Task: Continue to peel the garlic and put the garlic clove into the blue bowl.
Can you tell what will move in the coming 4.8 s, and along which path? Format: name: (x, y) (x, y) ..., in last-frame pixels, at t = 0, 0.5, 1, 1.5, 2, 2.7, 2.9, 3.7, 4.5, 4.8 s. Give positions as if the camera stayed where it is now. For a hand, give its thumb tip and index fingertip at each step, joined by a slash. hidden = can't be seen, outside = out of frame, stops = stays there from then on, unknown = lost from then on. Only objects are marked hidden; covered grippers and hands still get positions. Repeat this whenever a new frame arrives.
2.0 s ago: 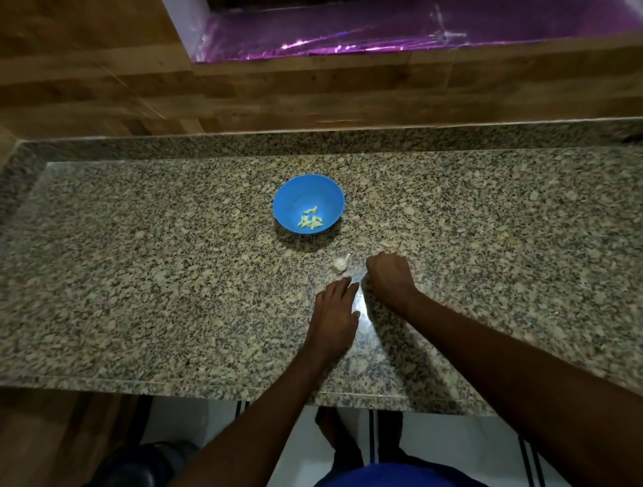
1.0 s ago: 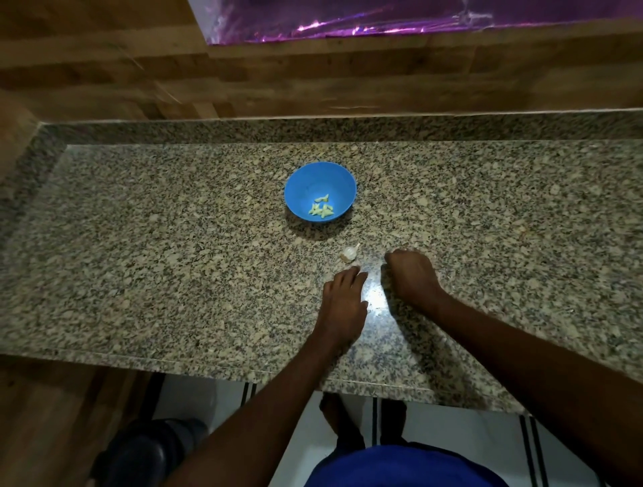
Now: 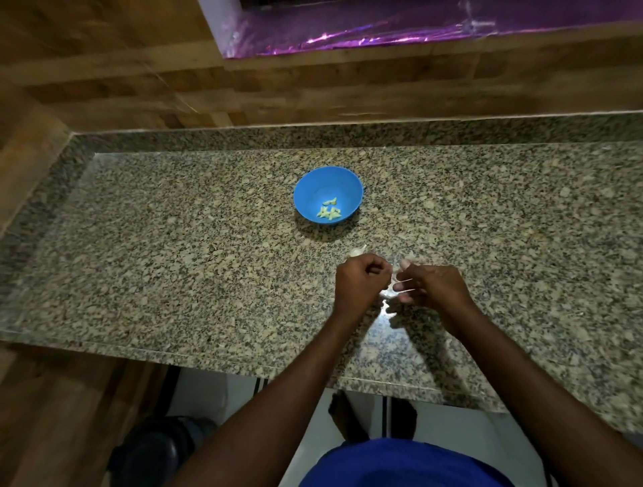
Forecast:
small garlic clove: (389, 292) (398, 267) (397, 263) (392, 267) (394, 280) (393, 275) (391, 276) (392, 271) (391, 269) (398, 272)
left hand: (387, 269)/(387, 271) (394, 271)/(394, 266) (393, 265)/(394, 259) (386, 264)/(389, 269) (387, 273)/(386, 275) (390, 279)/(388, 272) (389, 281)/(389, 271) (386, 277)/(386, 269) (385, 274)/(391, 265) (398, 274)/(395, 267)
right hand: (400, 265)/(398, 280) (403, 268)/(406, 281) (405, 268)/(403, 275) (405, 270)/(405, 277) (395, 277)/(398, 284) (397, 275)/(396, 280) (394, 271)/(393, 281) (388, 279)/(393, 274) (401, 275)/(396, 275) (398, 273)/(402, 278)

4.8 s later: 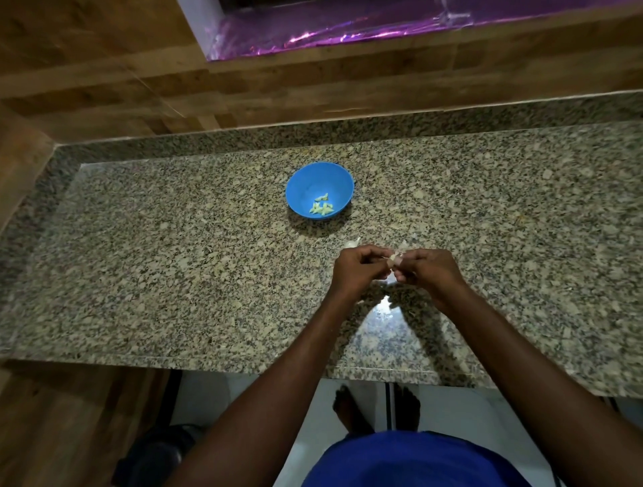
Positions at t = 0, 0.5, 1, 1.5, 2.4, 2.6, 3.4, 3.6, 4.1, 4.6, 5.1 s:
left hand: (393, 262)/(389, 256) (393, 256)/(392, 254) (395, 259)/(396, 254) (388, 258)/(394, 254) (418, 243)/(416, 229) (434, 278)/(437, 255) (437, 290)/(440, 290) (411, 283)/(412, 285) (407, 325)/(412, 323) (396, 315)/(398, 315) (369, 331)/(375, 320)
right hand: (393, 261)/(397, 265) (399, 261)/(401, 265) (404, 265)/(400, 265) (407, 263)/(405, 259) (446, 261)/(442, 266) (468, 255)/(465, 262) (487, 255)/(481, 254) (466, 269)/(458, 267) (437, 291)/(434, 287) (423, 299)/(421, 295) (422, 306)/(420, 301)

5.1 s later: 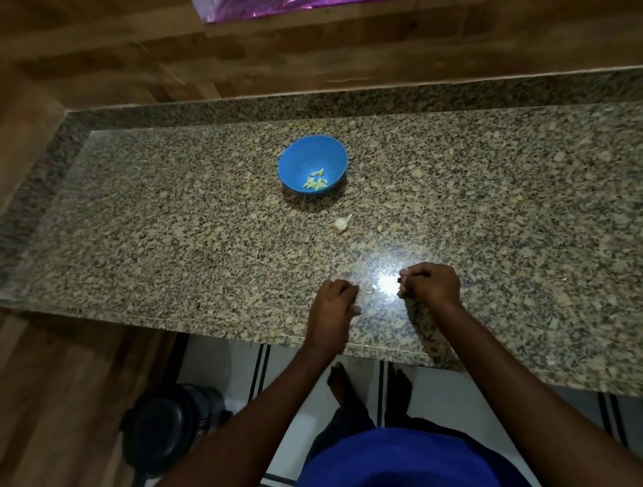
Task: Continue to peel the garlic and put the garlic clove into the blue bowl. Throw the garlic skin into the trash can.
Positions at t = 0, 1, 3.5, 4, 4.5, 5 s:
garlic skin scraps: (373, 289) (347, 286) hidden hidden hidden hidden
left hand: (350, 308)/(357, 298) (340, 293)/(347, 292) (150, 426)/(161, 421) (120, 433)/(123, 428) outside (171, 336)/(185, 325)
right hand: (406, 286)/(403, 281) (369, 292)/(369, 290) unknown

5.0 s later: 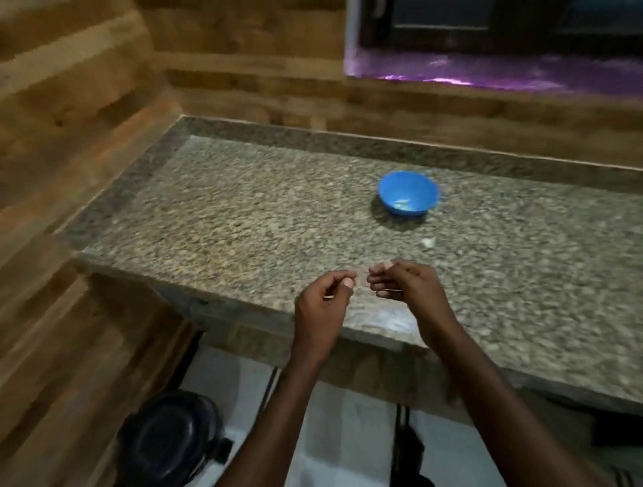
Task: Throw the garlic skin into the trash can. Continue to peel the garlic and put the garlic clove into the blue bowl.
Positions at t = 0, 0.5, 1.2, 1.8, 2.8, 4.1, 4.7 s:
small garlic clove: (468, 250) (468, 250) (444, 201) hidden hidden hidden hidden
large white garlic piece with stem: (428, 243) (428, 243) (428, 243) (428, 241) (462, 230) (453, 257) (453, 257)
left hand: (347, 280)/(354, 276) (446, 284)/(431, 269) (412, 264)/(403, 239) (412, 264)/(403, 238) (458, 232)/(458, 225) (433, 247)/(437, 242) (425, 263)/(430, 259)
right hand: (387, 264)/(374, 273) (486, 272)/(487, 277) (448, 203)/(446, 204) (427, 234)/(435, 237) (471, 231)/(468, 231) (477, 262)/(479, 260) (466, 256)/(469, 255)

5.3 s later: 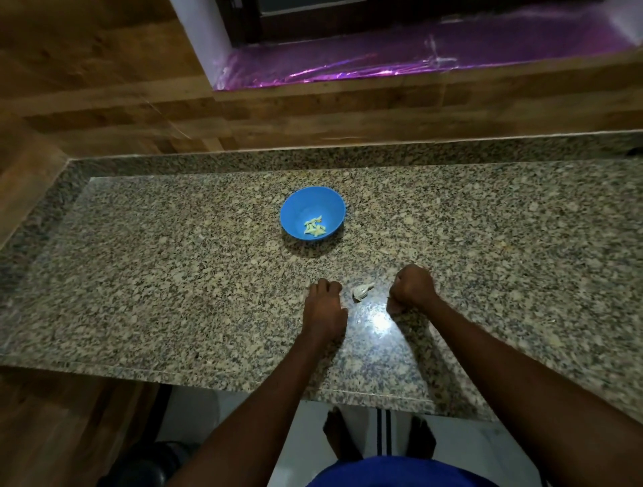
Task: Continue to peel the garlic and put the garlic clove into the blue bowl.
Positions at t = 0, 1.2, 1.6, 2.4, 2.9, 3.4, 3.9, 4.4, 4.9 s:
large white garlic piece with stem: (361, 291) (394, 275) (398, 273) (397, 279) (396, 278) (403, 278) stops
left hand: (344, 310)/(337, 287) (389, 272)/(388, 275) (391, 273)/(390, 272) (389, 283)/(388, 285) (390, 282)/(390, 282) (379, 284)/(387, 285) (397, 280)/(395, 278) stops
right hand: (397, 295)/(404, 297) (398, 276)/(399, 283) (404, 273)/(400, 282) (408, 286)/(409, 293) (402, 274)/(404, 280) (404, 284)/(405, 284) (403, 272)/(408, 285) (411, 285)/(406, 288) (410, 270)/(410, 282)

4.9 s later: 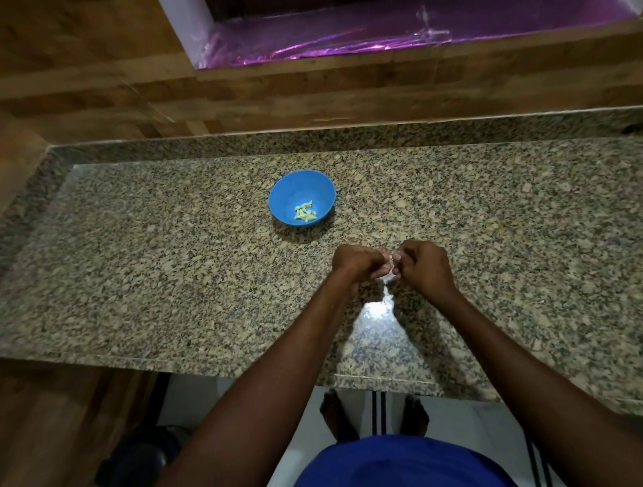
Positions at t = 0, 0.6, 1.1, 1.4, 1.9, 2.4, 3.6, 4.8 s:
left hand: (384, 263)/(383, 263) (389, 263)/(388, 257) (391, 261)/(392, 254) (393, 256)/(393, 248) (391, 254)/(391, 245) (395, 257)/(396, 249) (392, 254)/(393, 249) (365, 257)/(375, 258)
right hand: (400, 254)/(400, 266) (400, 269)/(396, 269) (396, 259)/(405, 261) (394, 257)/(397, 263) (398, 256)/(401, 259) (403, 254)/(400, 255) (395, 260)/(403, 262) (407, 263)/(405, 276)

